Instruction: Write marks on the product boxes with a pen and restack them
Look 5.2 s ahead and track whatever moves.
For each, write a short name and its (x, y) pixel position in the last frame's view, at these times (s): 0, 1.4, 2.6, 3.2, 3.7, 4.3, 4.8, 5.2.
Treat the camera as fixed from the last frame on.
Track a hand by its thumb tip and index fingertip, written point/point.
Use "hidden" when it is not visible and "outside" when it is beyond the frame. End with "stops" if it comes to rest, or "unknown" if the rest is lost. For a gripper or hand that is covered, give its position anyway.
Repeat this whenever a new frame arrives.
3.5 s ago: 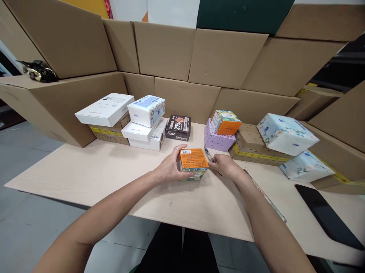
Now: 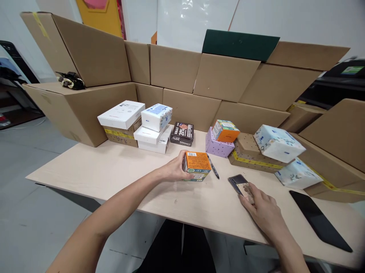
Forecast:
large orange and green patterned box: (197, 166) (240, 155) (295, 127) stops
smartphone with banknote-pattern case: (244, 191) (257, 196) stops
dark brown box marked 20%: (182, 133) (182, 133) (181, 132) (185, 138) (191, 163) (195, 158) (196, 161) (195, 162)
left hand: (195, 178)/(193, 157) (189, 152)/(185, 152) (175, 158)/(180, 158) (174, 154)/(179, 151) (176, 146)/(176, 145) (176, 140)/(177, 144) (176, 142)/(173, 153) (178, 145)/(181, 155)
right hand: (243, 195)/(247, 185) (250, 160)/(257, 152) (176, 137)/(180, 132) (178, 142)/(186, 137) (210, 163)/(214, 172) (211, 160)/(209, 150) (219, 155)/(210, 161) (216, 158)/(212, 159)

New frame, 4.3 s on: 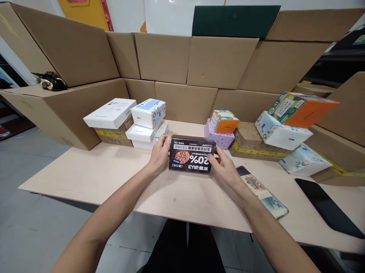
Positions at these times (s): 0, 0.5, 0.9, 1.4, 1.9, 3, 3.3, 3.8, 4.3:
black pen: (211, 160) (211, 160) (211, 160) (211, 160) (219, 156) (214, 151) (214, 151) (228, 145) (219, 169)
dark brown box marked 20%: (192, 154) (192, 156) (192, 158) (193, 164) stops
left hand: (170, 136)/(173, 140) (170, 138)/(168, 150) (173, 141)/(176, 151) (179, 144)/(175, 157) (178, 147)/(177, 148) (178, 147)/(177, 153) stops
right hand: (209, 154)/(206, 144) (217, 148)/(208, 155) (214, 152)/(210, 153) (217, 151)/(217, 159) (217, 156)/(220, 160) (199, 154)/(201, 163) (199, 154)/(201, 163) (218, 149)/(219, 156) (226, 166)/(229, 163)

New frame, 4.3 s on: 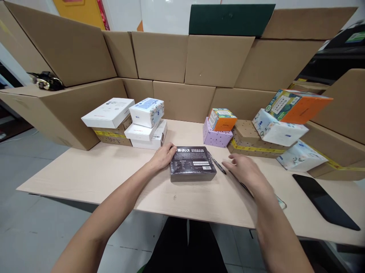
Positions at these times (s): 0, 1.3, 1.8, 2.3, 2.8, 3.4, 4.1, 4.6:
smartphone with banknote-pattern case: (262, 191) (197, 182) (196, 182) (195, 182) (229, 181) (252, 181) (269, 191) (269, 191)
black pen: (218, 165) (218, 165) (218, 165) (218, 165) (218, 165) (218, 165) (217, 156) (216, 156)
dark brown box marked 20%: (192, 163) (178, 164) (177, 164) (177, 164) (191, 164) (191, 165) (192, 130) (195, 129)
left hand: (177, 146)/(176, 152) (177, 146)/(176, 153) (177, 146)/(176, 152) (177, 145)/(177, 152) (179, 147)/(179, 147) (174, 186)/(186, 160) (200, 141)/(189, 133) (159, 116)/(144, 104)
right hand: (225, 163)/(228, 161) (207, 169)/(185, 166) stops

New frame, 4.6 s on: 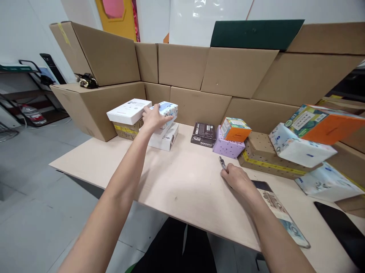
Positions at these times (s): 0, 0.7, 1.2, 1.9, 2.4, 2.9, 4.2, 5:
black pen: (224, 165) (224, 165) hidden hidden hidden hidden (231, 157) (230, 158)
white and blue Manhua tissue pack: (164, 115) (202, 167) (202, 166) (200, 169) (202, 162) (199, 169) (204, 174) (204, 173)
left hand: (172, 117)/(160, 106) (184, 179)/(186, 145) (186, 172)/(191, 156) (183, 157)/(183, 161) (183, 149)/(188, 148) (187, 157)/(185, 154) (200, 184)/(202, 171) (200, 184)/(203, 170)
right hand: (225, 170)/(226, 171) (225, 170)/(228, 173) (220, 158)/(216, 170) (217, 158)/(214, 163) (220, 157)/(216, 163) (223, 156)/(219, 162) (223, 156)/(220, 161) (220, 157)/(217, 162)

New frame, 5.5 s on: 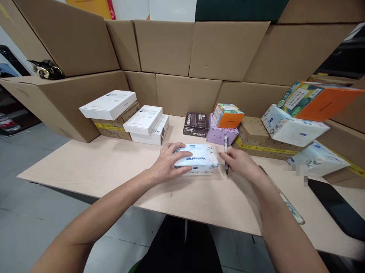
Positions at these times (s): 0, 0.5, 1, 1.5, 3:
smartphone with banknote-pattern case: (281, 197) (281, 197) (278, 198) hidden (193, 171)
black pen: (226, 155) (221, 164) (221, 164) hidden hidden
white and blue Manhua tissue pack: (196, 159) (196, 158) (195, 157) (189, 154) (177, 153)
left hand: (191, 169)/(192, 157) (190, 166)/(191, 154) (189, 165)/(190, 153) (188, 161)/(182, 144) (184, 161)/(182, 145)
right hand: (221, 151)/(228, 160) (239, 153)/(246, 163) unknown

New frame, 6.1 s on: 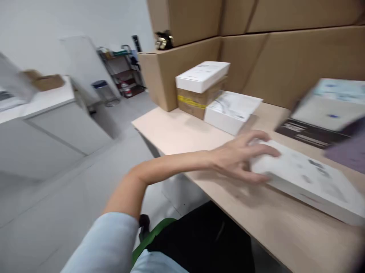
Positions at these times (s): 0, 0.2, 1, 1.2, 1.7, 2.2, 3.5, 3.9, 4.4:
flat white power bank box: (305, 178) (321, 186) (324, 175) (323, 165) (335, 168) (333, 165) (327, 163) (324, 169) (303, 171)
left hand: (266, 181)/(279, 156) (252, 185)/(284, 148) (253, 173)/(287, 136) (255, 164)/(289, 127) (253, 160)/(283, 119) (262, 154)/(274, 123) (260, 152)/(274, 121) (260, 150)/(277, 145) (244, 147)/(261, 154)

